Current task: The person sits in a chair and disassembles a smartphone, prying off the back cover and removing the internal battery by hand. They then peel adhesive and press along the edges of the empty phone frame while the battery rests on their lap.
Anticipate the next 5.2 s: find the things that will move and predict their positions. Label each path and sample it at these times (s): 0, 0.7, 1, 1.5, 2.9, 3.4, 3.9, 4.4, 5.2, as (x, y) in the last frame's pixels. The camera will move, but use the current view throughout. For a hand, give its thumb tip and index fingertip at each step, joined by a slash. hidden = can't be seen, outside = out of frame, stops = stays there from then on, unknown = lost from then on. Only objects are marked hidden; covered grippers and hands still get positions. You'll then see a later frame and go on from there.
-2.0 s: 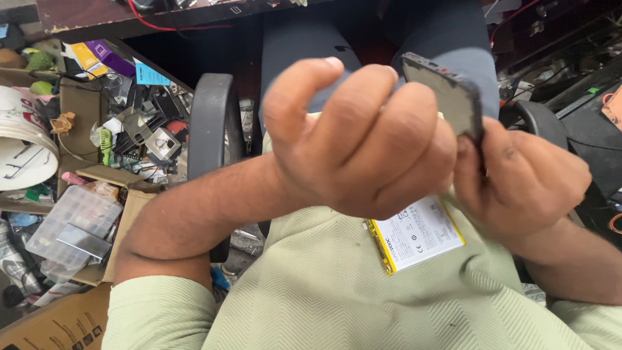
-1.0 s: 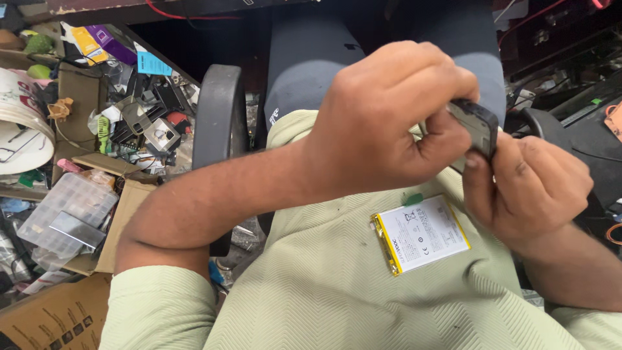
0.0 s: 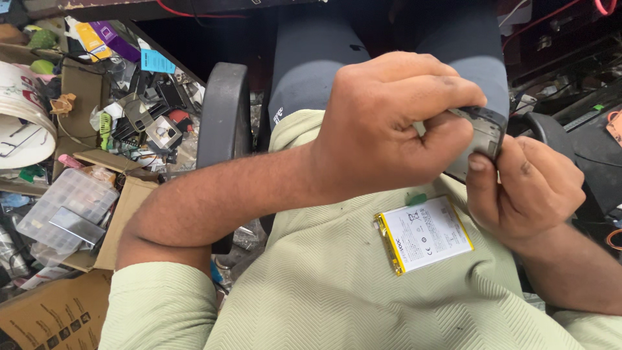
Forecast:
black phone frame with grey metal plate: (472, 142) (461, 144) (455, 137) (444, 130) (433, 123) (440, 107) (441, 114) (441, 109) (427, 117)
left hand: (452, 107)/(474, 97) (445, 102)/(473, 91) (441, 105)/(462, 86) (439, 92)/(462, 76) (444, 77)/(442, 66) (377, 68)/(461, 20) (433, 55)/(448, 40) (420, 61)/(460, 36) (423, 65)/(423, 58)
right hand: (480, 147)/(491, 136) (474, 143)/(484, 135) (469, 136)/(475, 125) (459, 130)/(463, 115) (450, 118)/(452, 97) (464, 103)/(462, 79) (463, 110)/(464, 85) (466, 103)/(465, 77) (449, 112)/(453, 94)

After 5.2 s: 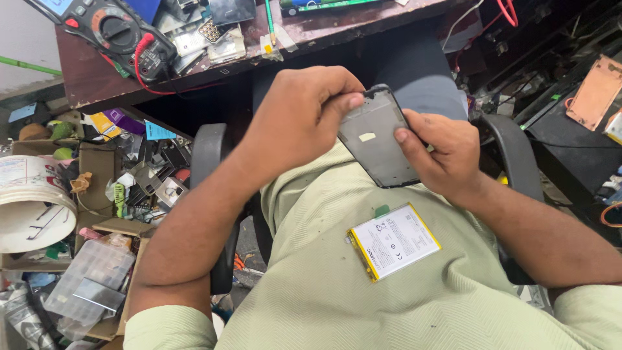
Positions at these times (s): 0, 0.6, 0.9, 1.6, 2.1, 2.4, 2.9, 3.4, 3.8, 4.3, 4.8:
black phone frame with grey metal plate: (379, 138) (382, 144) (371, 147) (370, 140) (367, 147) (381, 133) (379, 147) (376, 144) (378, 138) (375, 133) (380, 137)
left hand: (358, 98)/(358, 93) (371, 102)/(346, 109) (372, 103)/(334, 109) (347, 98)/(366, 86) (365, 92)/(343, 103) (363, 104)/(366, 69) (379, 104)/(341, 113) (366, 98)/(355, 101) (355, 98)/(362, 90) (323, 117)/(368, 78) (372, 98)/(361, 92)
right hand: (401, 130)/(400, 114) (397, 138)/(397, 120) (386, 143)/(384, 125) (383, 135)/(380, 115) (386, 141)/(383, 123) (400, 127)/(396, 109) (396, 138)/(392, 123) (392, 135)/(390, 117) (396, 130)/(396, 110) stops

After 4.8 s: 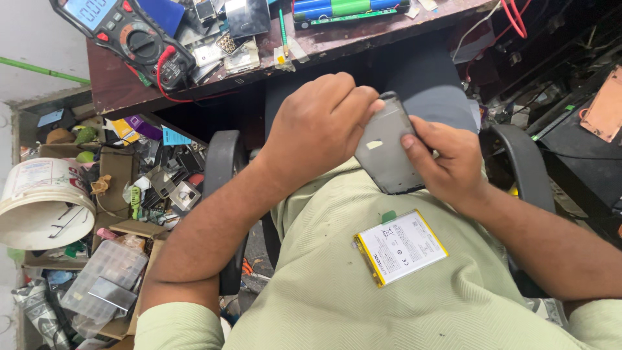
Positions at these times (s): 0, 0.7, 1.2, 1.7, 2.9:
black phone frame with grey metal plate: (388, 145) (404, 111) (414, 128) (431, 118) (404, 141)
left hand: (379, 107)/(368, 102) (350, 69)/(347, 67) (375, 105)/(326, 110) (355, 120)/(367, 98) (393, 122)/(343, 128)
right hand: (406, 138)/(403, 118) (437, 115)/(443, 83) (436, 127)/(442, 105) (456, 111)/(462, 84) (415, 141)/(416, 115)

